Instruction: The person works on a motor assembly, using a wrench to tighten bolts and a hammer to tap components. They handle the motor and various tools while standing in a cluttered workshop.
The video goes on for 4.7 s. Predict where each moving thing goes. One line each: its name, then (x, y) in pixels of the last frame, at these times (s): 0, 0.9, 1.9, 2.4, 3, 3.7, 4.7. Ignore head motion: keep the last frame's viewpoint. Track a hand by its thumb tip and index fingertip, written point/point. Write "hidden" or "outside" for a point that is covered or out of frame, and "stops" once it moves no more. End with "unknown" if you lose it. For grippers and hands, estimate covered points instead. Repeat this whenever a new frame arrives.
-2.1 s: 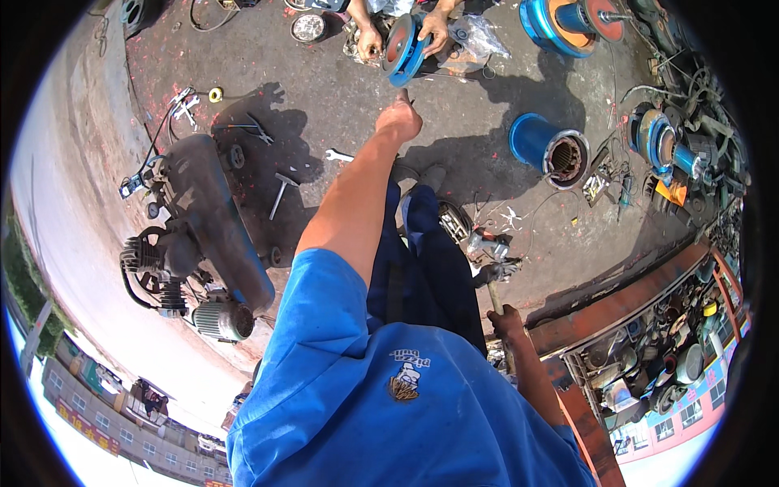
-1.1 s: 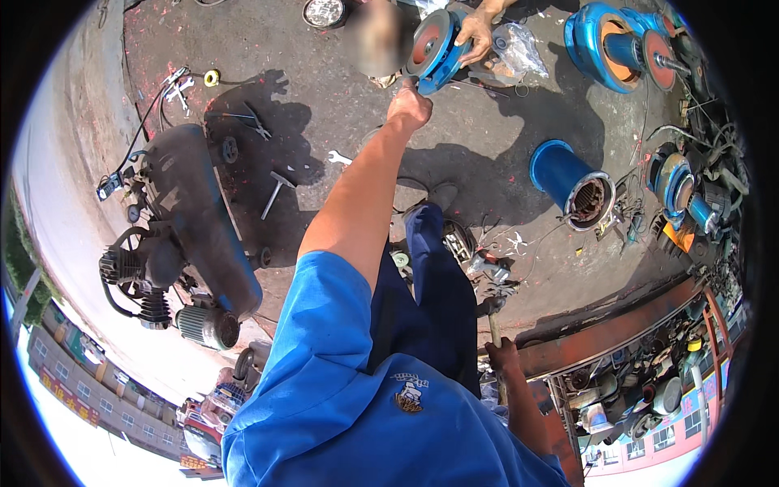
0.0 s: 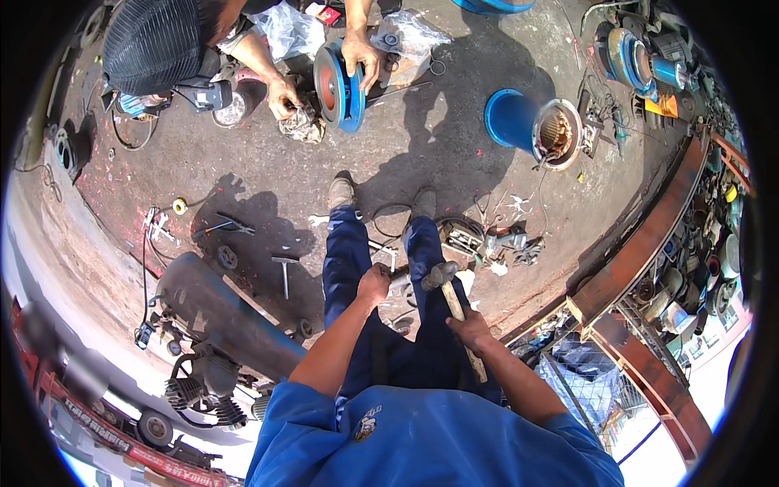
ball-peen hammer with pale wooden handle: (450, 296) (489, 287) (470, 292) (461, 279) (522, 285) (552, 307) (577, 263)
small rusty socket tool with bent crossbar: (387, 274) (418, 193) (307, 315) (267, 361) (321, 364) (627, 57) (560, 76)
left hand: (386, 273)/(385, 270) (422, 202)/(418, 184) (365, 206)/(362, 197) (278, 357)/(278, 350) (334, 366)/(334, 352) (635, 82)/(617, 35) (567, 89)/(549, 68)
right hand: (447, 320)/(455, 320) (485, 310)/(488, 313) (460, 316)/(464, 320) (480, 311)/(489, 292) (525, 304)/(527, 285) (549, 323)/(550, 321) (576, 273)/(578, 277)

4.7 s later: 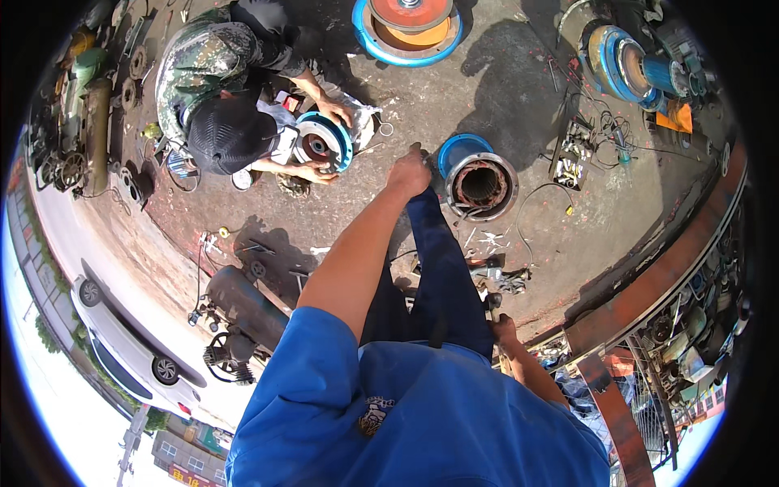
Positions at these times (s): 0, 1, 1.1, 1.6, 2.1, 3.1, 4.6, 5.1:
ball-peen hammer with pale wooden handle: (494, 312) hidden hidden (223, 266) (234, 360) (217, 377) (272, 392) (312, 366)
small rusty socket tool with bent crossbar: (422, 155) (322, 364) (333, 374) (355, 376) (318, 373) (266, 376) hidden (412, 296)
left hand: (422, 171)/(414, 147) (323, 364)/(325, 359) (332, 372)/(335, 368) (350, 377)/(355, 371) (314, 374)/(317, 369) (261, 377)/(263, 374) (302, 316)/(303, 309) (410, 300)/(411, 293)
right hand: (487, 321)/(494, 324) (413, 298)/(420, 289) (386, 284)/(391, 274) (256, 278)/(256, 267) (240, 364)/(235, 356) (222, 378)/(220, 375) (271, 391)/(267, 389) (311, 364)/(308, 365)

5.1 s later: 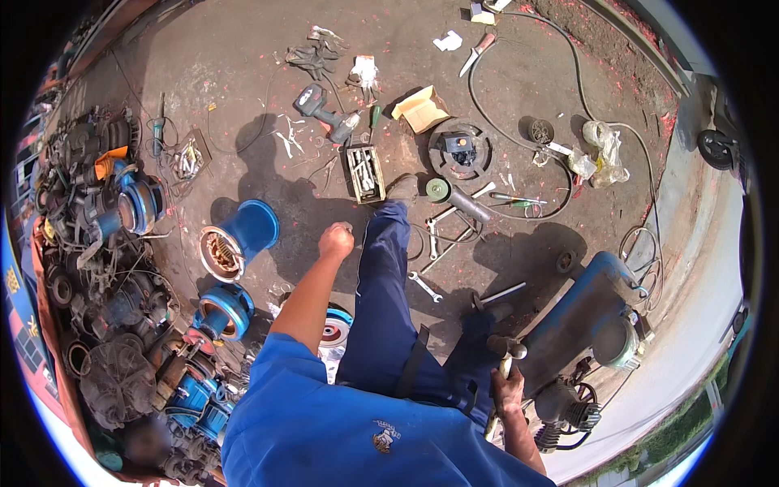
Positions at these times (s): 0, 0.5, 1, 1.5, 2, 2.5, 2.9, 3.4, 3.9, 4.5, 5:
ball-peen hammer with pale wooden handle: (505, 364) (446, 299) (472, 298) (534, 409) (530, 452) (562, 463) (606, 439) (621, 430) (614, 429) (613, 432) (623, 429)
small rusty socket tool with bent crossbar: (347, 228) (333, 85) (407, 139) (578, 361) (599, 419) stops
left hand: (349, 230)/(347, 227) (338, 94)/(334, 89) (415, 130)/(415, 132) (577, 368)/(575, 361) (596, 424)/(598, 418) stops
right hand: (495, 368)/(499, 372) (435, 301)/(441, 306) (461, 298)/(462, 301) (534, 409)/(535, 403) (530, 450)/(531, 446) (563, 460)/(562, 458) (602, 444)/(601, 447) (614, 436)/(613, 440) (613, 432)/(611, 434) (613, 434)/(610, 437) (615, 436)/(616, 439)

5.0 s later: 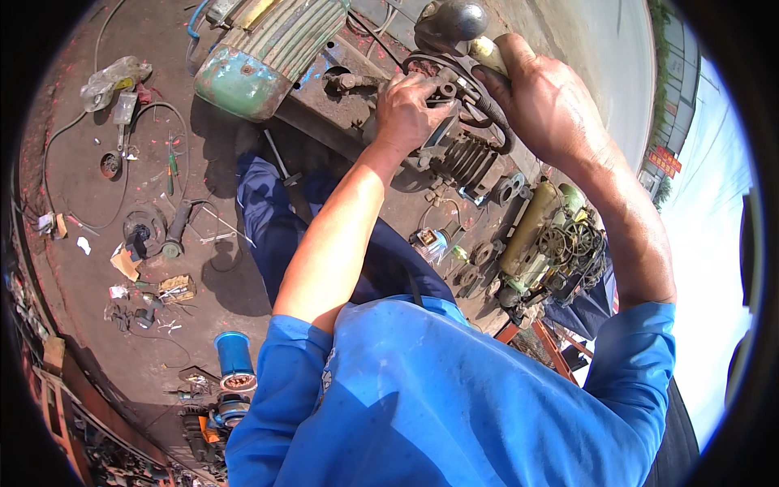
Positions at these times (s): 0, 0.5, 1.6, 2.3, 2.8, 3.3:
ball-peen hammer with pale wooden handle: (484, 51) (494, 100) (541, 92) (469, 201) (472, 180) (505, 172)
small rusty socket tool with bent crossbar: (442, 95) (443, 108) (421, 79) (358, 163) (427, 182) (420, 126)
left hand: (451, 107)/(447, 83) (457, 115)/(446, 97) (435, 93)/(428, 86) (338, 146)/(341, 138) (418, 183)/(414, 180) (431, 132)/(425, 133)
right hand: (486, 86)/(510, 79) (498, 119)/(520, 110) (527, 99)/(532, 103) (445, 204)/(456, 195) (443, 190)/(458, 164) (486, 170)/(495, 160)

